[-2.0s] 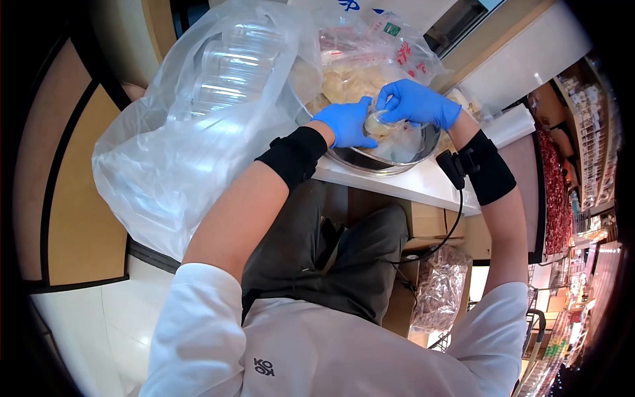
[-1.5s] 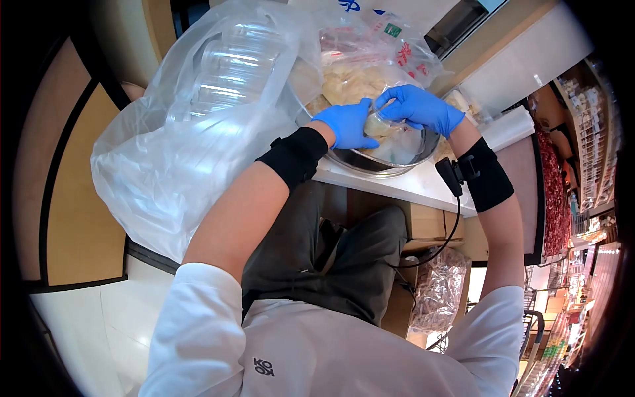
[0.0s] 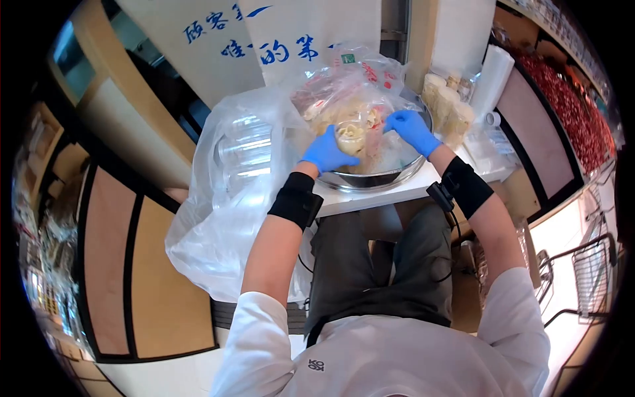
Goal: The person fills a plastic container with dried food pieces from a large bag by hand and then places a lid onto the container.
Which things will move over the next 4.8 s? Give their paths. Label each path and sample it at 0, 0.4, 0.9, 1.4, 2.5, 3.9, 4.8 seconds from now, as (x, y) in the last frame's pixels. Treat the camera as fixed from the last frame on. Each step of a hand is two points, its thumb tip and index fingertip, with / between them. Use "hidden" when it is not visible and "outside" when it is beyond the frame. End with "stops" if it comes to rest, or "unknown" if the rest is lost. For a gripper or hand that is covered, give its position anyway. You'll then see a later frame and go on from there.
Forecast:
printed plastic bag of dried food: (355, 107) (355, 102) (351, 101) (350, 101) (346, 96) stops
left hand: (357, 158)/(334, 123) (354, 141)/(336, 121) (356, 140)/(337, 134) (357, 139)/(337, 131) (356, 143)/(326, 113) (357, 143)/(330, 117) (356, 144)/(336, 135)
right hand: (388, 115)/(388, 122) (374, 116)/(375, 116) (373, 131)/(376, 131) (365, 113)/(366, 116) (367, 96)/(377, 99) (336, 128)/(337, 121) (345, 120)/(342, 113)

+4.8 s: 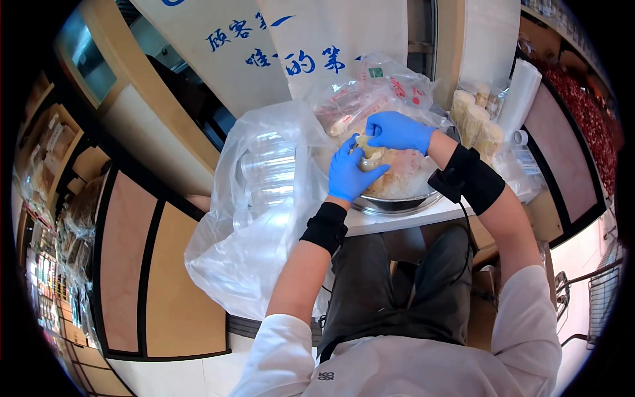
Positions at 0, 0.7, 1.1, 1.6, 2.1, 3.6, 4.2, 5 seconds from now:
clear plastic jar: (371, 159) (370, 163) (370, 161) (370, 161) (375, 160) (355, 148) (358, 151) (364, 154)
printed plastic bag of dried food: (375, 109) (375, 109) (375, 109) (375, 109) (375, 109) (381, 125) (381, 121) (379, 115)
left hand: (383, 166)/(363, 156) (384, 165)/(360, 157) (383, 167)/(359, 163) (384, 166)/(357, 144) (387, 168)/(364, 143) (372, 155)/(352, 142) (369, 157)/(350, 146) (377, 162)/(345, 132)
right hand: (373, 141)/(370, 133) (369, 159)/(370, 162) (373, 149)/(372, 140) (376, 139)/(377, 130) (377, 148)/(376, 142) (417, 133)/(417, 134) (393, 135)/(396, 131) (370, 116)/(374, 109)

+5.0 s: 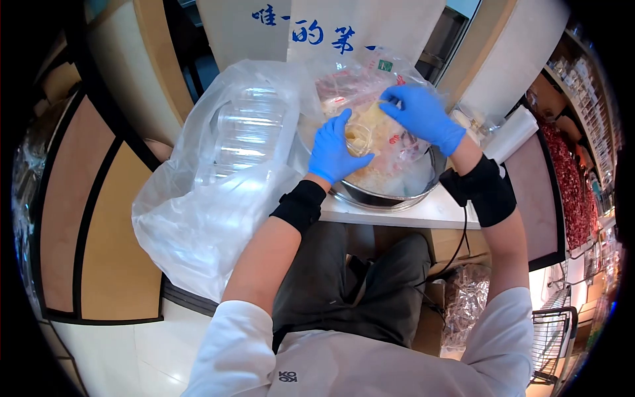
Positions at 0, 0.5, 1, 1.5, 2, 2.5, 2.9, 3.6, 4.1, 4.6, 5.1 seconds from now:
clear plastic jar: (357, 140) (357, 140) (367, 153) stops
pale yellow dried food piece: (382, 104) (364, 122) (368, 122) (373, 119) (378, 119) (388, 118) (384, 122) (395, 120) stops
left hand: (370, 152)/(347, 111) (370, 142)/(352, 117) (376, 134)/(365, 115) (371, 115)/(367, 111) (377, 117)/(371, 113) (383, 111)/(381, 108) (382, 115)/(381, 109) (363, 119)/(362, 112) (361, 120)/(356, 113) (367, 122)/(364, 117) (372, 115)/(374, 108)
right hand: (383, 104)/(387, 99) (367, 121)/(370, 116) (377, 122)/(379, 116) (380, 124)/(381, 117) (385, 124)/(386, 116) (385, 121)/(388, 115) (388, 120)/(389, 116) (395, 120)/(396, 117) stops

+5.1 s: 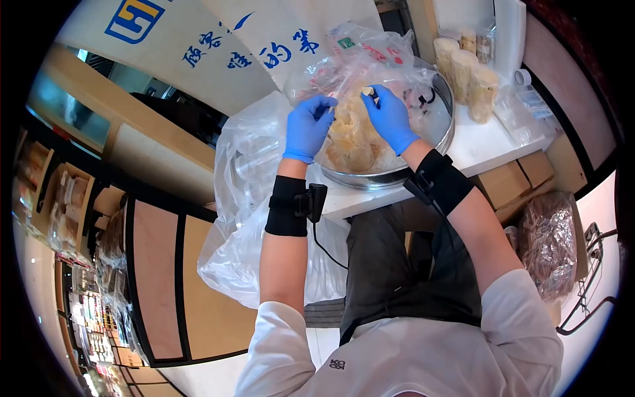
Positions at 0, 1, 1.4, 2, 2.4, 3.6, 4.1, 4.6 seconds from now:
pale yellow dried food piece: (367, 91) (366, 91) (366, 91) (366, 90) (366, 90) (349, 114) (349, 107) (353, 99)
left hand: (332, 107)/(332, 98) (345, 131)/(338, 112) (339, 123)/(334, 115) (342, 126)/(334, 123) (353, 136)/(340, 131) (359, 130)/(337, 107) (342, 113)/(346, 118) (345, 113)/(345, 118)
right hand: (362, 94)/(368, 91) (364, 94)/(369, 88) (364, 94)/(369, 90) (364, 93)/(368, 91) (364, 94)/(368, 91) (355, 112)/(354, 101) (352, 103)/(353, 96) (346, 104)/(351, 92)

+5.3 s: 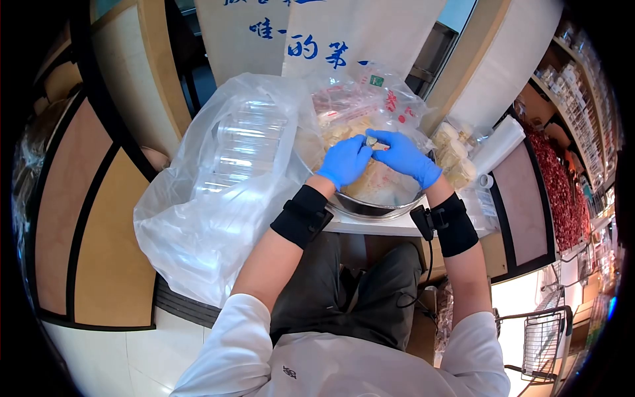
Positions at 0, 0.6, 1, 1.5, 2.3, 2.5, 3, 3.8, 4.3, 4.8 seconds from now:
clear plastic jar: (366, 169) (368, 165) (370, 163) (370, 174) (368, 168) (367, 169) (367, 167) (370, 170) (362, 165) (357, 140)
printed plastic bag of dried food: (367, 120) (367, 120) (367, 120) (367, 120) (367, 120) (367, 120) (367, 120) (367, 120) (367, 120) (352, 116)
left hand: (366, 143)/(363, 142) (376, 172)/(368, 141) (376, 173)/(362, 137) (375, 182)/(366, 139) (374, 183)/(364, 145) (375, 183)/(366, 146) (376, 182)/(365, 146) (379, 188)/(372, 152) (378, 183)/(365, 151) (369, 152)/(353, 125)
right hand: (372, 147)/(366, 130) (376, 148)/(374, 141) (376, 156)/(375, 150) (377, 178)/(374, 171) (381, 158)/(385, 154) (377, 162)/(381, 159) (378, 162)/(379, 157) (377, 163)/(378, 159) (366, 155)/(367, 151) (382, 139)/(382, 135)

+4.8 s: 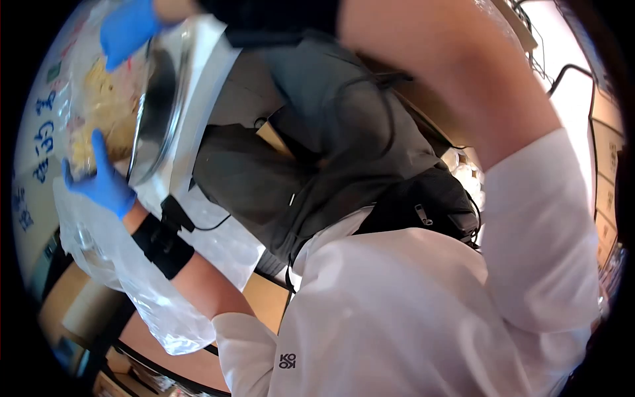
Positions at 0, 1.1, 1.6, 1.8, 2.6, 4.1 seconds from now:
clear plastic jar: (87, 151) (121, 136) (132, 126) stops
printed plastic bag of dried food: (97, 89) (123, 52) (126, 53) (128, 52) (122, 56) (104, 72)
left hand: (99, 130)/(77, 149) (98, 153)/(97, 146) (104, 131)/(102, 130) (106, 128)/(97, 121) (114, 132)/(110, 121) (121, 128)/(119, 122)
right hand: (113, 65)/(113, 59) (157, 56)/(158, 45) (170, 40)/(173, 35) (164, 38)/(175, 33) (168, 40)/(171, 37) (144, 60)/(141, 58)

